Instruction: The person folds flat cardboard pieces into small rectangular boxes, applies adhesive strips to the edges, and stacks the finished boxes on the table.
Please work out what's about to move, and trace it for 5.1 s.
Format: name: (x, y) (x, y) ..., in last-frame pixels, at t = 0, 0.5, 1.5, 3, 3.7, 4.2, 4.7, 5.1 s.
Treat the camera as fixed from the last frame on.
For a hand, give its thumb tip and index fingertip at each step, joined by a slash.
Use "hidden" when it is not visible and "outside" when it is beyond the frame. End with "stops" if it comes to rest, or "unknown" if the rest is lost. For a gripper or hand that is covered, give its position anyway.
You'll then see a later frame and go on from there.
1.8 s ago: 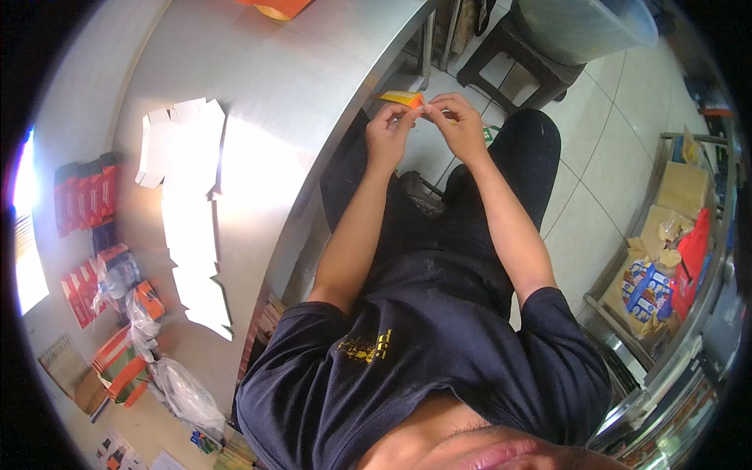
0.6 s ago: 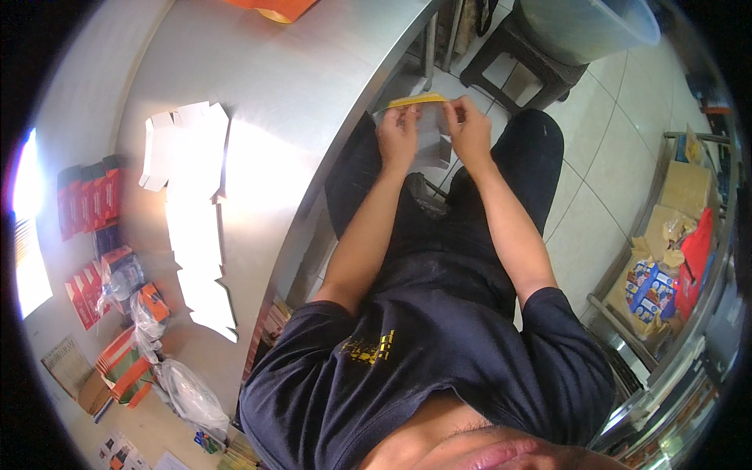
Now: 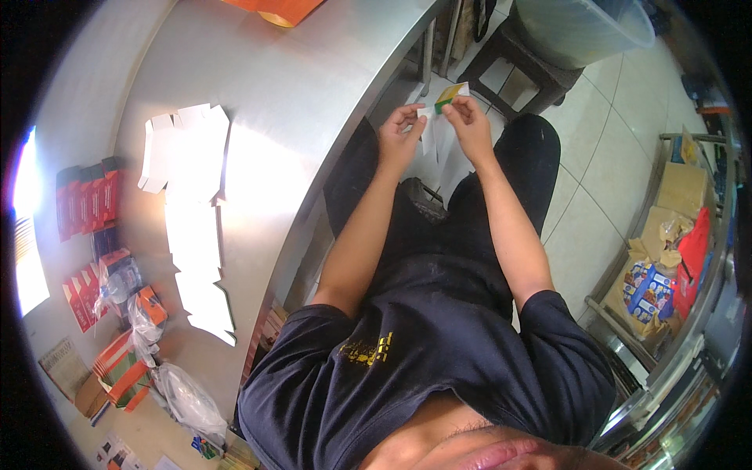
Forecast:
orange, yellow and green cardboard box: (437, 127) (436, 132) (437, 135) (431, 140) (429, 137) (424, 139) (426, 139) (433, 131)
left hand: (423, 117)/(419, 105) (422, 116)/(419, 105) (430, 121)/(415, 115) (425, 115)/(428, 114) (444, 123)/(442, 121) (444, 125)/(447, 124) (447, 135)/(448, 130) (442, 134)/(443, 133)
right hand: (443, 107)/(449, 101) (435, 115)/(436, 112) (428, 124)/(425, 120) (448, 118)/(453, 120) (452, 114)/(453, 122) (451, 125)/(455, 132) (449, 131)/(456, 141) (450, 132)/(458, 138)

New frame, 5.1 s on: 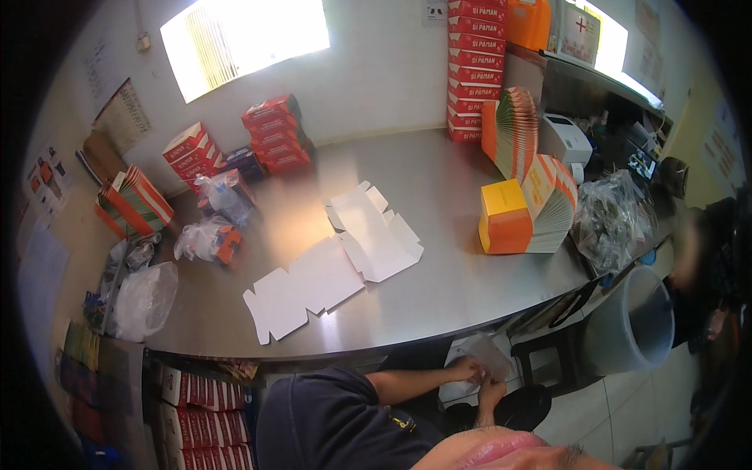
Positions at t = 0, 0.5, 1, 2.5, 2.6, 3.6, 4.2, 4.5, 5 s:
orange, yellow and green cardboard box: (479, 364) (492, 368) (514, 360) (525, 374) (524, 375) (509, 377) (522, 366) (511, 373) (524, 372)
left hand: (482, 370)/(483, 370) (479, 356)/(477, 346) (485, 362)/(491, 362) (503, 366)/(502, 361) (503, 369)/(502, 362) (489, 370)/(487, 362) (524, 368)/(521, 338) (548, 368)/(546, 353) (540, 376)/(540, 375)
right hand: (489, 372)/(489, 379) (499, 383)/(503, 387) (519, 376)/(525, 383) (503, 373)/(504, 373) (503, 375)/(504, 375) (536, 371)/(554, 373) (546, 380)/(558, 369) (534, 383)/(545, 368) (556, 387)/(550, 388)

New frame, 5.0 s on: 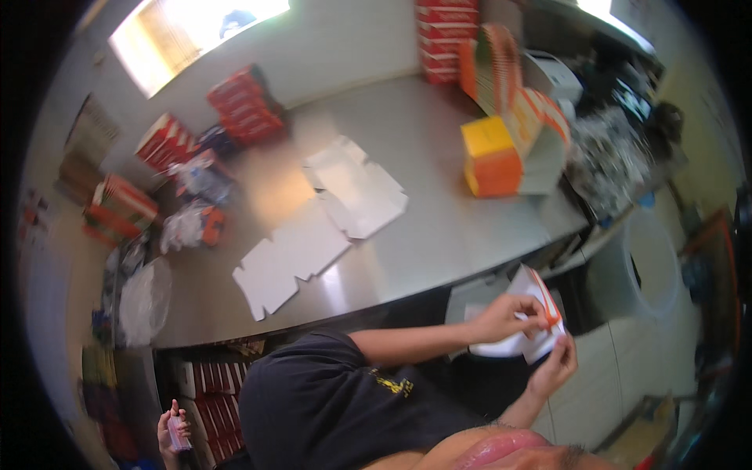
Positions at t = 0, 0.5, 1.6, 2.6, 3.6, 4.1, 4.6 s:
orange, yellow and green cardboard box: (525, 320) (505, 320) (504, 332) (538, 353) (517, 358) (506, 369) (502, 366)
left hand: (543, 324)/(542, 323) (533, 323)/(535, 318) (505, 311)/(507, 296) (527, 316)/(526, 314) (526, 334)/(522, 324) (524, 338)/(518, 331) (521, 341)/(529, 329)
right hand: (560, 335)/(554, 335) (545, 326)/(547, 326) (541, 334)/(542, 338) (531, 333)/(535, 331) (527, 339)/(531, 334) (521, 343)/(523, 333) (515, 343)/(514, 338)

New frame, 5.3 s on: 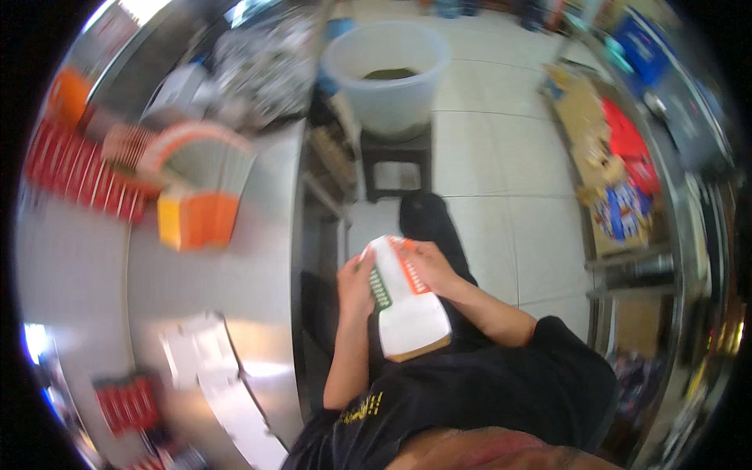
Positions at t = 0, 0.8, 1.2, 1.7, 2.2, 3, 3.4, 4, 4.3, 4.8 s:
orange, yellow and green cardboard box: (402, 300) (388, 263) (372, 277) (376, 257) (364, 247) (160, 207) (191, 170) (205, 176) (187, 196) (193, 207)
left hand: (370, 253)/(377, 252) (380, 267)/(363, 250) (374, 264)/(379, 248) (397, 274)/(344, 239) (396, 251)/(326, 238) (181, 214)/(141, 191) (205, 181)/(185, 154) (221, 164)/(209, 151) (195, 176)/(182, 165) (195, 174)/(194, 172)
right hand: (396, 245)/(385, 251) (402, 253)/(404, 256) (404, 288)/(389, 237) (394, 241)/(397, 231) (389, 243)/(389, 220) (393, 264)/(389, 254) (389, 277)/(384, 264) stops

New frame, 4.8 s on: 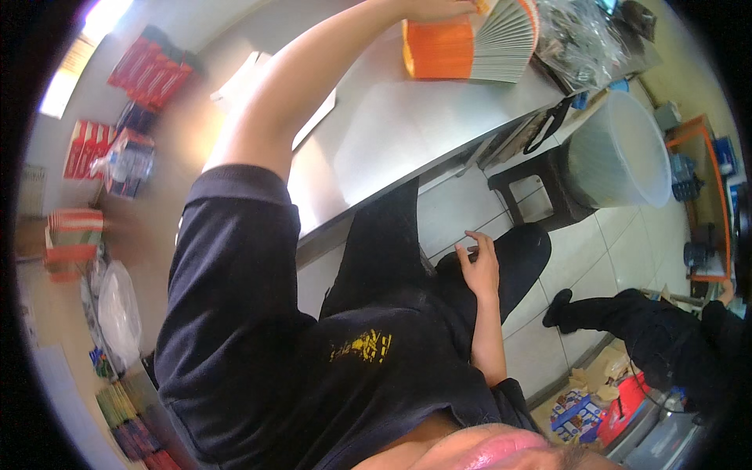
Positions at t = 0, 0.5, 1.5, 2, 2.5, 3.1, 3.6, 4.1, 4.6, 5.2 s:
white-backed printed cardboard box blank: (253, 85) (253, 85) (484, 158) (502, 210) (481, 212) (456, 216) (457, 211) (454, 211) (475, 221) (469, 225)
left hand: (474, 11)/(468, 8) (320, 119)/(304, 82) (483, 275)/(484, 262) (528, 227)/(524, 219) (482, 212)/(479, 209) (481, 211)/(479, 210) (478, 210)/(480, 210) (476, 210)/(474, 207) (471, 193)/(467, 188) (479, 208)/(476, 203)
right hand: (459, 245)/(470, 234) (461, 245)/(470, 233) (494, 256)/(509, 246) (517, 242)/(519, 232) (494, 221)/(496, 219) (487, 212)/(488, 214) (485, 212)/(485, 212) (485, 211)/(487, 217) (515, 212)/(518, 214) (483, 210)/(487, 210)

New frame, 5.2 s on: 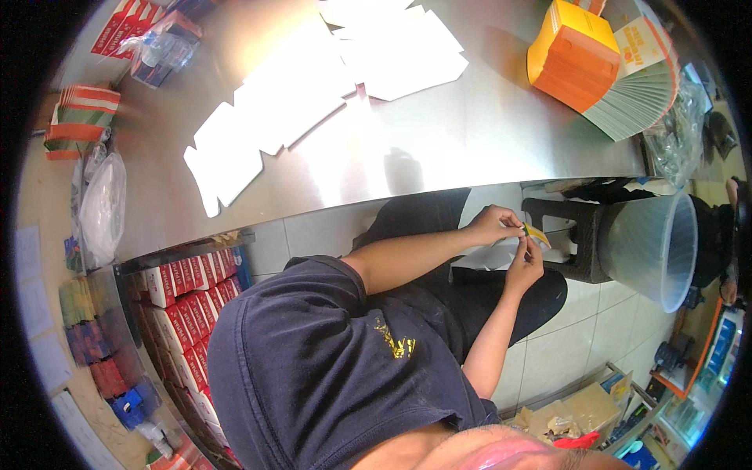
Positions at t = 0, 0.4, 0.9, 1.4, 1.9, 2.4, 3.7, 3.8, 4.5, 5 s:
white-backed printed cardboard box blank: (503, 244) (504, 245) (507, 247) (510, 232) (546, 219) (498, 221) (488, 222) (489, 218) (513, 229) (527, 233)
left hand: (522, 234)/(519, 227) (515, 226)/(516, 226) (513, 237)/(508, 224) (501, 214)/(508, 202) (505, 229)/(496, 198) (512, 215)/(509, 215) (505, 233)/(507, 229) (506, 232)/(507, 229) (505, 218)/(505, 208) (503, 211)/(505, 210)
right hand: (524, 236)/(525, 238) (522, 237)/(517, 235) (513, 237)/(513, 233) (504, 227)/(495, 235) (526, 250)/(539, 241) (516, 235)/(525, 231) (513, 240)/(512, 241) (512, 240)/(511, 240) (522, 243)/(523, 243) (531, 246)/(532, 252)

